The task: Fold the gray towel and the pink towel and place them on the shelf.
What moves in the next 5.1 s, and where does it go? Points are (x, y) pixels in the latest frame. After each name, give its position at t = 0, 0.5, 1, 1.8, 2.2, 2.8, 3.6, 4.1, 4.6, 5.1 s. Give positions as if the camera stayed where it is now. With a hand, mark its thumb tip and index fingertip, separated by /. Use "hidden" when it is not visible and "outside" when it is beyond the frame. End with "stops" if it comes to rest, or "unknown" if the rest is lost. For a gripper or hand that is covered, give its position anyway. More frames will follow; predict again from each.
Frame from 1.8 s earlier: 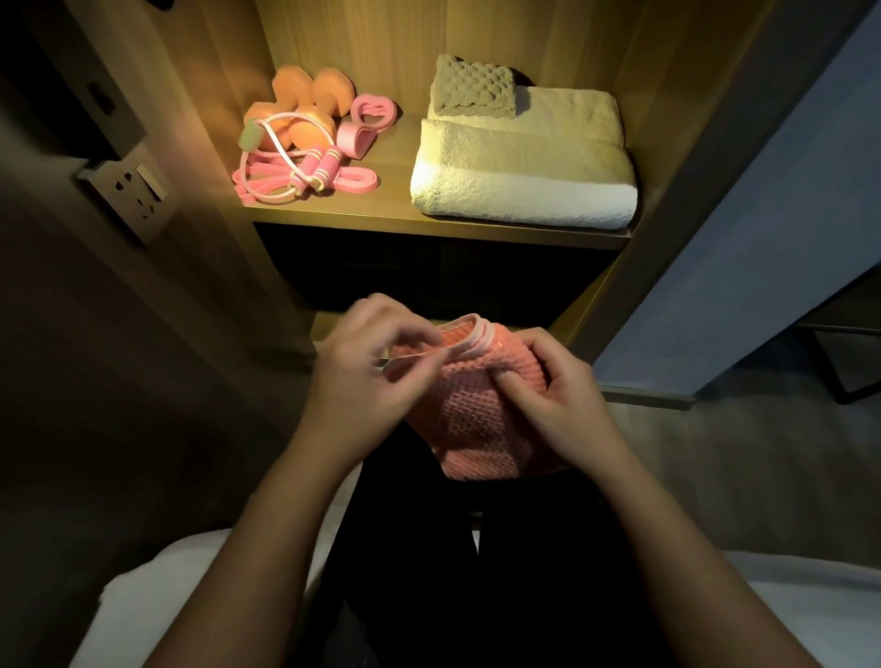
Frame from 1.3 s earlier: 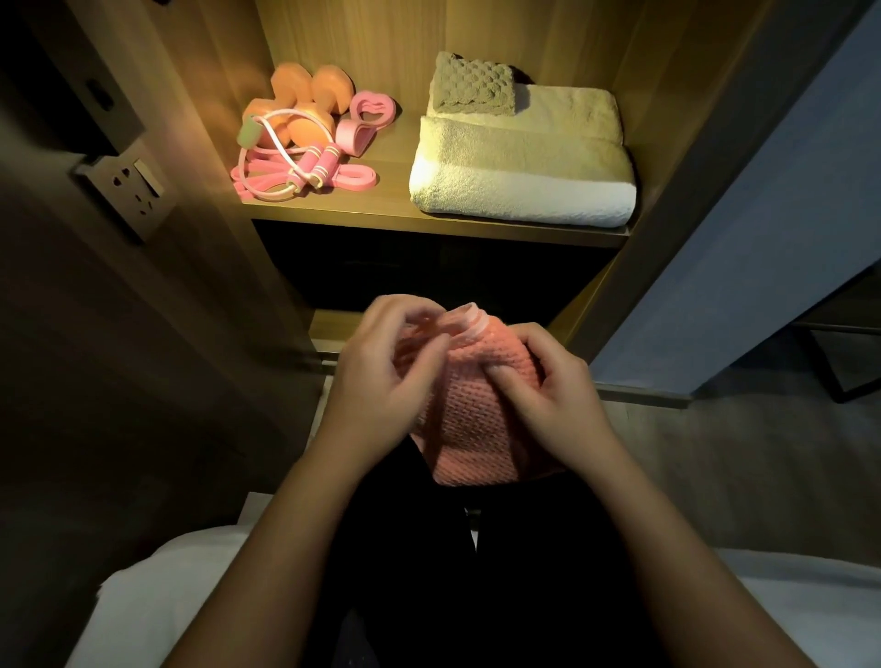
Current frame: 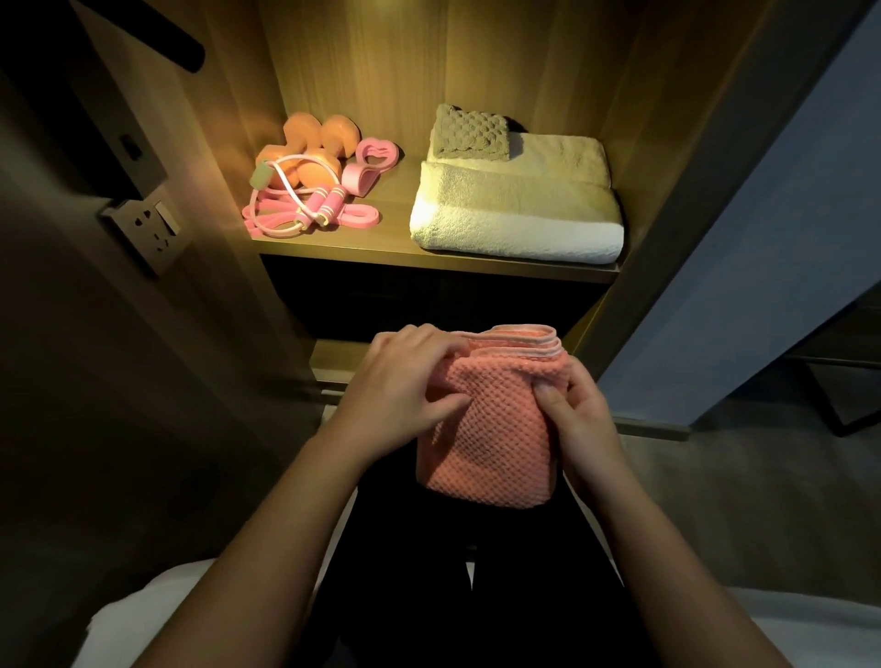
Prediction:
pink towel: (491, 417) (486, 415) (463, 407) (437, 321) (456, 299) (477, 321) (471, 543) (465, 519) (467, 512) (470, 502)
left hand: (475, 395)/(472, 344) (464, 414)/(465, 392) (437, 353)/(441, 348) (413, 190)/(428, 188) (347, 173)/(351, 169) (324, 202)/(330, 207) (331, 452)/(347, 465) (340, 454)/(333, 454) (346, 445)/(349, 451) (348, 500)/(348, 512)
right hand: (531, 379)/(522, 352) (526, 370)/(526, 354) (504, 367)/(501, 324) (518, 322)/(522, 318) (605, 299)/(588, 281) (651, 246)/(629, 260) (616, 459)/(594, 466) (584, 446)/(582, 452) (582, 454)/(574, 468) (585, 503)/(580, 526)

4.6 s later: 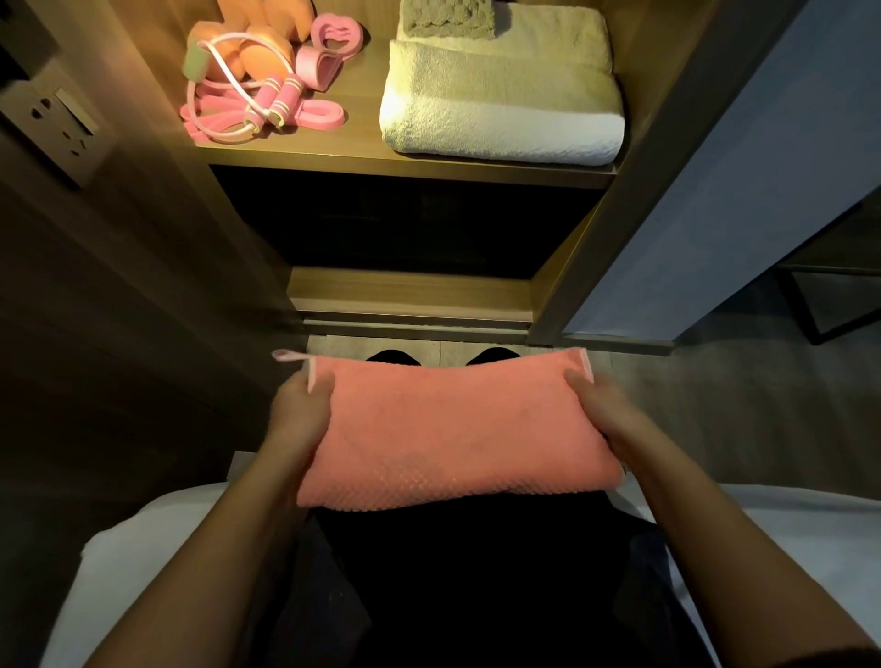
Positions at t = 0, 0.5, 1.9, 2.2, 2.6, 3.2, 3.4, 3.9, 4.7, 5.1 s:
pink towel: (454, 430) (458, 420) (453, 413) (453, 410) (441, 410) (453, 409) (455, 395) (463, 316) (451, 340) (448, 339)
left hand: (326, 371)/(330, 376) (333, 424)/(334, 435) (438, 430)/(412, 375) (400, 424)/(360, 379) (346, 407)/(339, 430) (350, 384)/(350, 406) (342, 356)/(342, 361) (449, 275)/(455, 279) (436, 309)/(443, 313) (391, 285)/(406, 301)
right hand: (570, 368)/(561, 383) (572, 415)/(566, 437) (478, 423)/(493, 374) (515, 412)/(541, 375) (489, 401)/(501, 359) (545, 389)/(556, 411) (566, 353)/(556, 364) (473, 293)/(475, 279) (465, 307)/(449, 321) (509, 291)/(483, 304)

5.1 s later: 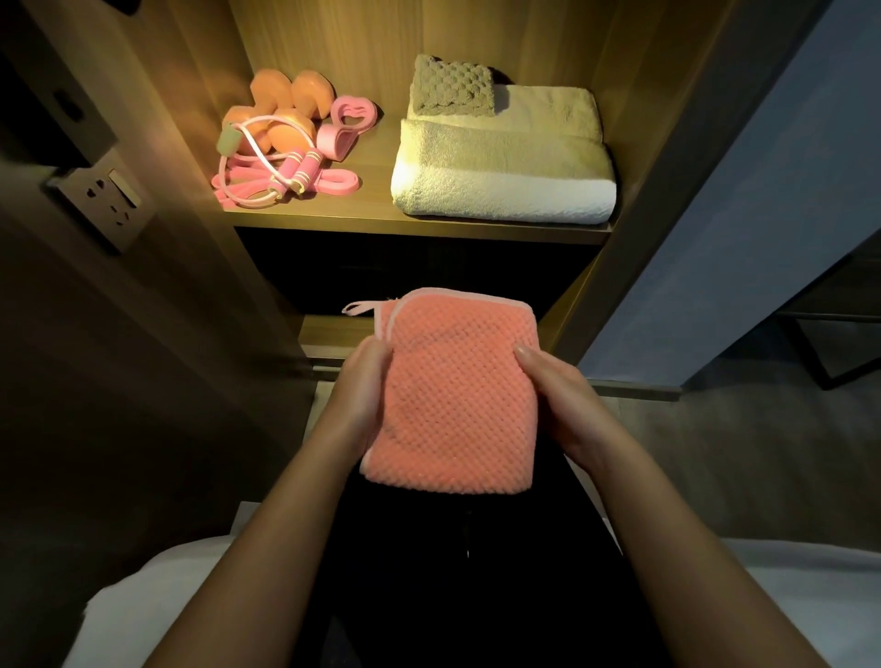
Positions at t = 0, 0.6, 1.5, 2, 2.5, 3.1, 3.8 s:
pink towel: (454, 393) (475, 377) (438, 385) (444, 383) (464, 377) (486, 360) (497, 364)
left hand: (400, 341)/(414, 356) (425, 365)/(400, 315) (475, 372)/(459, 344) (464, 366)/(440, 341) (445, 351)/(447, 324) (459, 343)/(458, 327) (451, 376)/(472, 332)
right hand: (512, 347)/(488, 357) (511, 355)/(521, 327) (492, 380)/(471, 350) (507, 374)/(513, 356) (505, 375)/(500, 316) (503, 352)/(507, 276) (510, 350)/(506, 329)

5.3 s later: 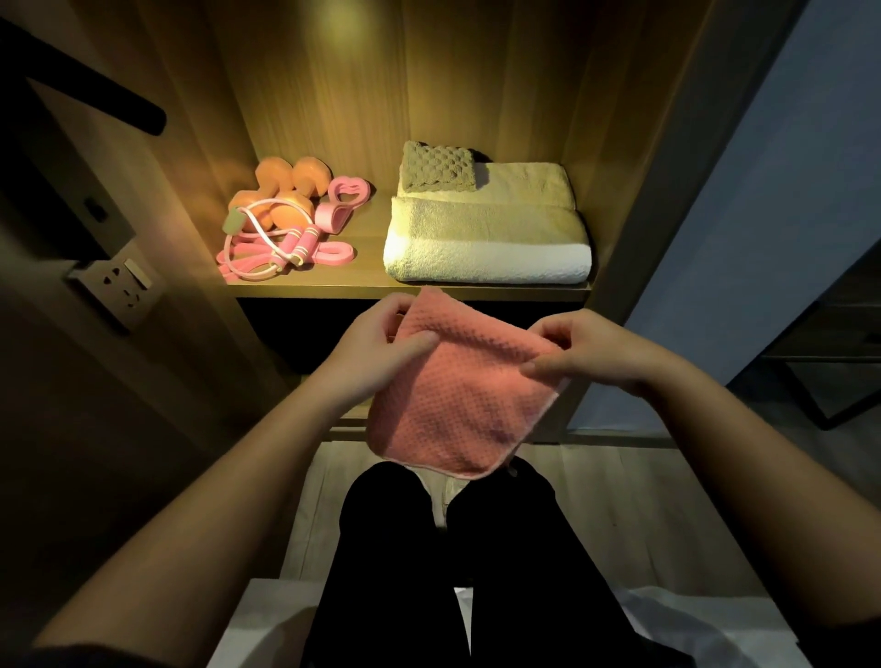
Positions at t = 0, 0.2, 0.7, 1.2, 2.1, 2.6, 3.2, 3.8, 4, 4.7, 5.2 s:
pink towel: (461, 386) (476, 369) (478, 376) (497, 322) (542, 207) (547, 214) (540, 223) (549, 218) stops
left hand: (439, 332)/(437, 309) (455, 327)/(445, 312) (479, 346)/(481, 317) (476, 309)/(473, 295) (505, 245)/(514, 230) (531, 219)/(506, 221) (529, 237)/(519, 207) (491, 244)/(491, 217) (454, 212)/(446, 179) (431, 175)/(426, 148) (419, 169)/(430, 135)
right hand: (520, 371)/(516, 357) (524, 348)/(529, 339) (493, 371)/(483, 336) (541, 340)/(535, 324) (566, 255)/(559, 229) (570, 260)/(566, 239) (547, 235)/(561, 221) (526, 225)/(532, 202) (497, 206)/(502, 182) (458, 186)/(447, 155) (478, 174)/(459, 147)

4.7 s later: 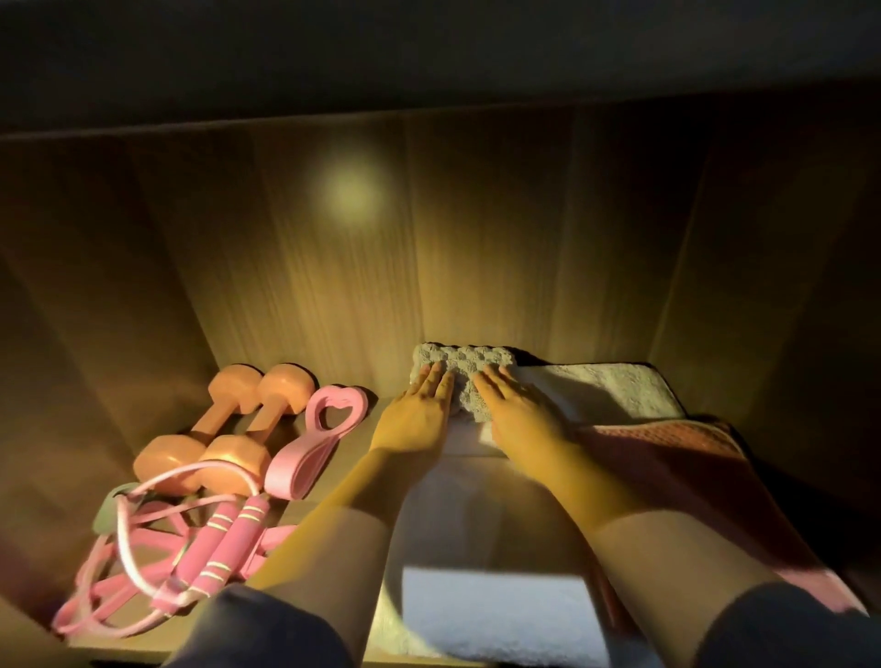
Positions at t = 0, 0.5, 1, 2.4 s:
small gray textured towel: (464, 380) (473, 415) (492, 511) (492, 516)
left hand: (454, 401)/(447, 357) (432, 420)/(450, 362) (450, 577)/(462, 499) (533, 592)/(508, 504)
right hand: (498, 412)/(477, 364) (535, 420)/(500, 373) (539, 583)/(506, 500) (595, 565)/(595, 512)

